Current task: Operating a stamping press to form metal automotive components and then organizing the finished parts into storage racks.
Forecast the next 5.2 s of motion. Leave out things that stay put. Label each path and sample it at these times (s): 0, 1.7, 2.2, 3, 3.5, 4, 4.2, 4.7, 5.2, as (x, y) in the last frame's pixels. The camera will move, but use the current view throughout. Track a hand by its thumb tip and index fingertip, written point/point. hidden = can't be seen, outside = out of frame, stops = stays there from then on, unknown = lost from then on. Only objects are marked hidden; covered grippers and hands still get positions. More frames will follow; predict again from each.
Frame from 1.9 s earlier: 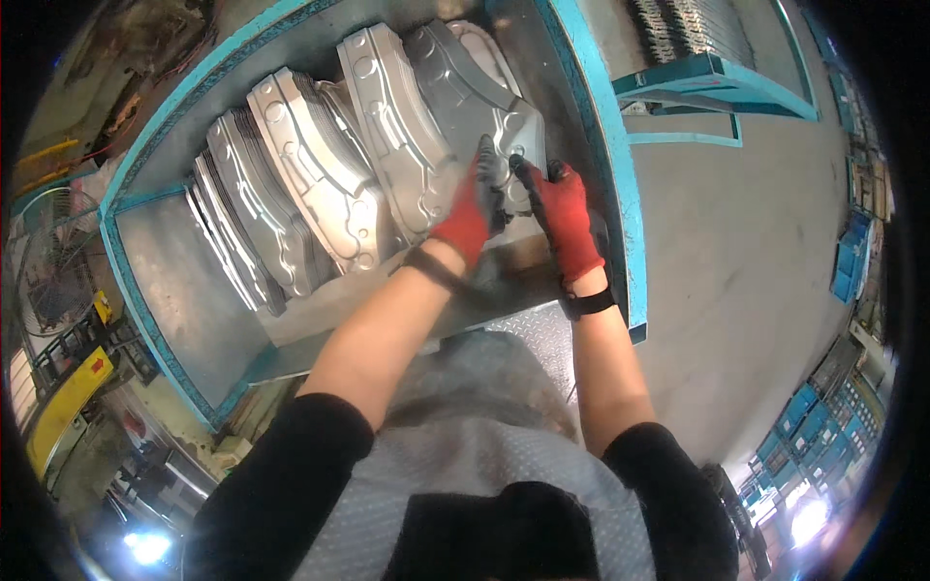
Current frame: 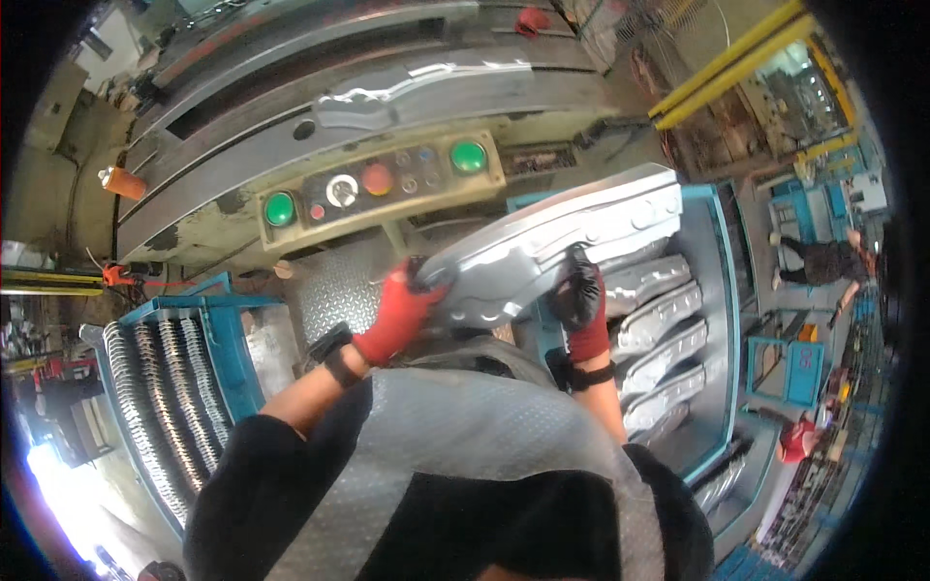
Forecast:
first bunch of stamped metal panels: (545, 244) (425, 99) (412, 98) (420, 86) (410, 87) (444, 79) stops
left hand: (450, 284)/(434, 264) (321, 109)/(324, 107) (306, 106)/(311, 103) (306, 97)/(320, 94) (298, 103)/(315, 99) (311, 200)/(309, 190) (406, 202)/(409, 211) (511, 303)/(505, 300) (457, 322)/(452, 322)
right hand: (562, 271)/(566, 250) (555, 72)/(547, 73) (522, 69)/(521, 68) (517, 46)/(519, 61) (517, 51)/(516, 57) (529, 307)/(535, 305) (545, 363)/(545, 363) (625, 410)/(638, 416) (661, 369)/(680, 388)

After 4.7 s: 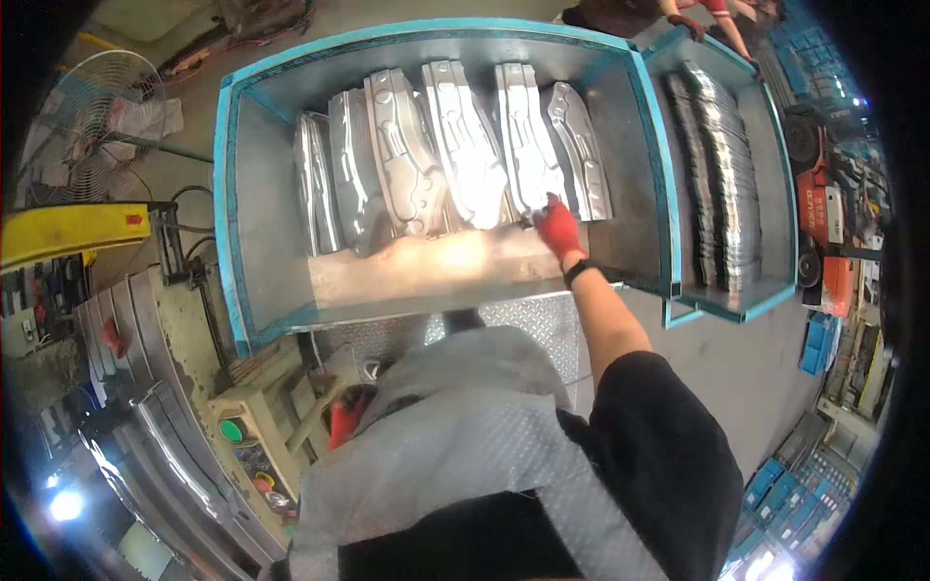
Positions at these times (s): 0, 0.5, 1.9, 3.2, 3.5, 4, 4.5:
second bunch of stamped metal panels: (529, 141) (524, 125) (346, 342) (192, 473) (196, 479) (197, 444) (193, 450)
left hand: (354, 395)/(354, 392) (376, 428)/(377, 425) (358, 428)/(321, 394) (209, 517)/(207, 512) (217, 516)/(210, 517) (230, 505)/(226, 498) (221, 510)/(218, 499)
right hand: (533, 217)/(549, 193) (498, 128)/(535, 101) (417, 209)/(378, 205) (170, 410)/(177, 403) (151, 415)/(138, 409) (141, 331)/(144, 330) (133, 359)/(135, 348)

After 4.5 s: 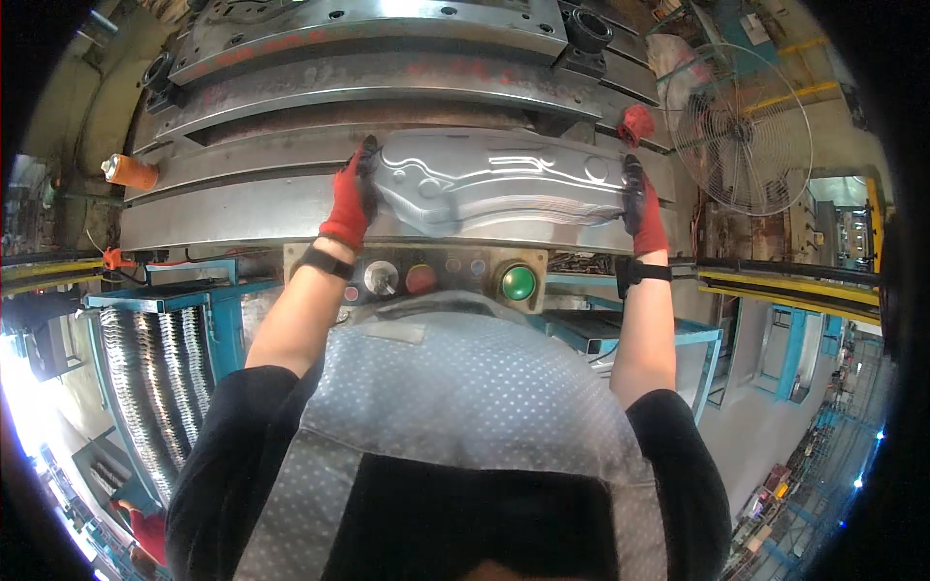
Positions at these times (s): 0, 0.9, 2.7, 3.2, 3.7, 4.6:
left hand: (364, 147)/(376, 142) (370, 168)/(361, 152) (364, 198)/(358, 182) (256, 320)/(248, 310) (260, 308)/(258, 301) (305, 226)/(259, 190)
right hand: (628, 170)/(623, 161) (636, 189)/(632, 173) (635, 187)/(636, 173) (658, 162)/(668, 151) (757, 151)/(746, 142) (533, 215)/(518, 141)

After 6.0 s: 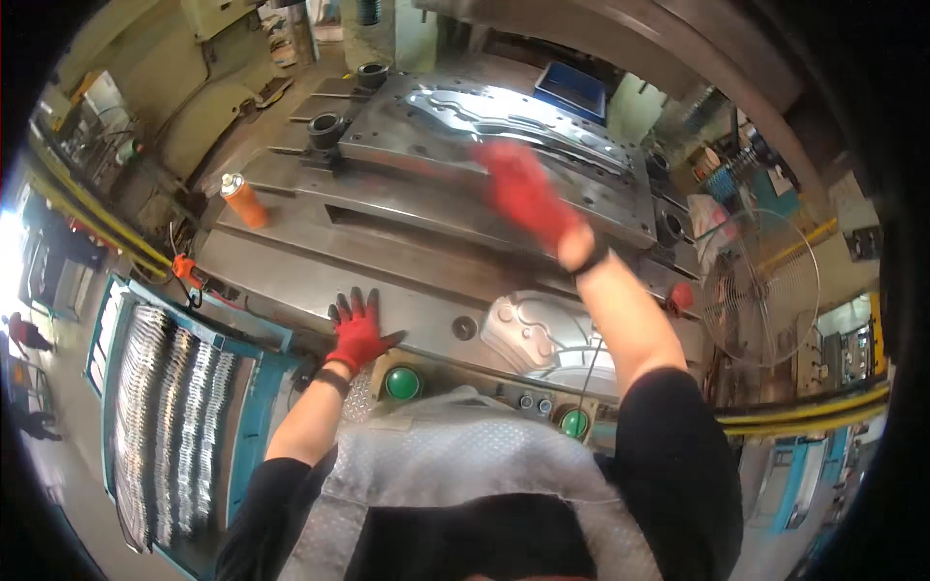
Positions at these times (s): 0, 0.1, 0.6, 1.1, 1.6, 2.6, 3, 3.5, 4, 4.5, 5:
single curved stamped metal panel: (516, 126) (516, 126) (516, 126) (516, 126) (530, 128) (554, 131) (524, 148) (335, 269) (253, 352) (266, 327) (246, 325)
left hand: (402, 339)/(372, 292) (397, 348)/(381, 327) (413, 394)/(406, 382) (418, 392)/(410, 381) (418, 393)/(408, 384) (507, 128)/(509, 99) (441, 162)/(468, 111) (345, 315)/(328, 295) (260, 387)/(264, 376) (181, 309)/(174, 298) (181, 315)/(180, 304)
right hand: (486, 191)/(479, 161) (493, 359)/(488, 334) (569, 422)/(571, 422) (564, 422)/(566, 420) (560, 419)/(563, 417) (542, 485)/(544, 487) (537, 476)/(538, 474) (417, 411)/(409, 369) (359, 385)/(345, 366) (344, 377)/(335, 359) (294, 372)/(295, 354)

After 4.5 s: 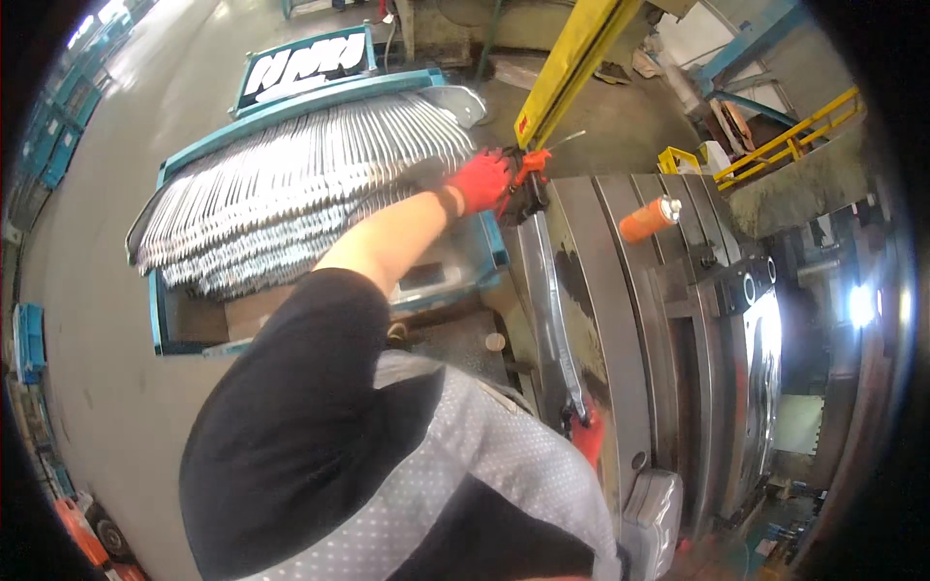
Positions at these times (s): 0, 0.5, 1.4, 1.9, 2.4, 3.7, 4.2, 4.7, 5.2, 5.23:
single curved stamped metal panel: (549, 305) (528, 279) (519, 242) (523, 250) (525, 263) (517, 217) (504, 161) (494, 174) (489, 202) (489, 205)
left hand: (499, 190)/(504, 174) (474, 180)/(483, 171) (470, 177)/(477, 160) (469, 181)/(467, 169) (478, 181)/(482, 160) (457, 203)/(471, 183) (463, 189)/(468, 183) (443, 210)/(457, 182) (415, 196)/(417, 155) (416, 196)/(417, 156)
right hand: (572, 417)/(579, 398) (551, 376)/(560, 361) (558, 323)/(562, 299) (558, 337)/(564, 313) (568, 327)/(571, 311) (598, 298)/(592, 266) (574, 219)/(569, 188) (560, 248)/(558, 216) (551, 271)/(551, 243) (551, 274)/(552, 247)

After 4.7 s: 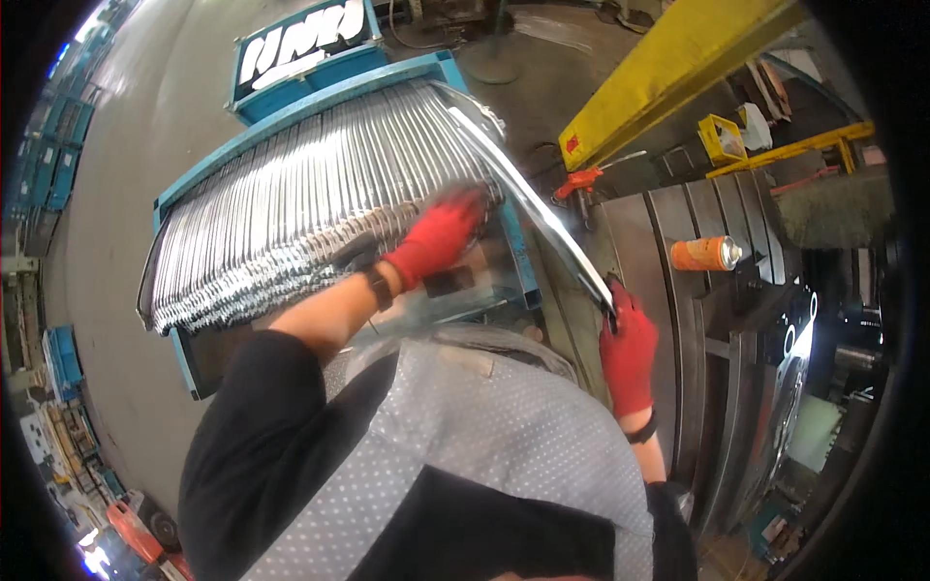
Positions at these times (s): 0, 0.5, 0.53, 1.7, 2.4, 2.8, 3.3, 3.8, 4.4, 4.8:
single curved stamped metal panel: (535, 208) (527, 238) (526, 240) (526, 279) (584, 263) (553, 247) (516, 184) (573, 209) (570, 230) (572, 251)
left hand: (475, 247)/(489, 213) (440, 225)/(438, 176) (441, 225)/(438, 177) (397, 239)/(383, 187) (504, 240)/(517, 204) (490, 205)/(488, 203) (508, 215)/(507, 210) (516, 199)/(524, 169) (517, 172)/(498, 158) (502, 171)/(484, 162)
right hand: (608, 317)/(610, 283) (596, 339)/(599, 308) (595, 342)/(599, 311) (580, 383)/(587, 353) (593, 387)/(609, 364) (610, 386)/(623, 358) (577, 270)/(586, 235) (605, 358)/(622, 324) (590, 342)/(606, 316) (584, 360)/(600, 336)

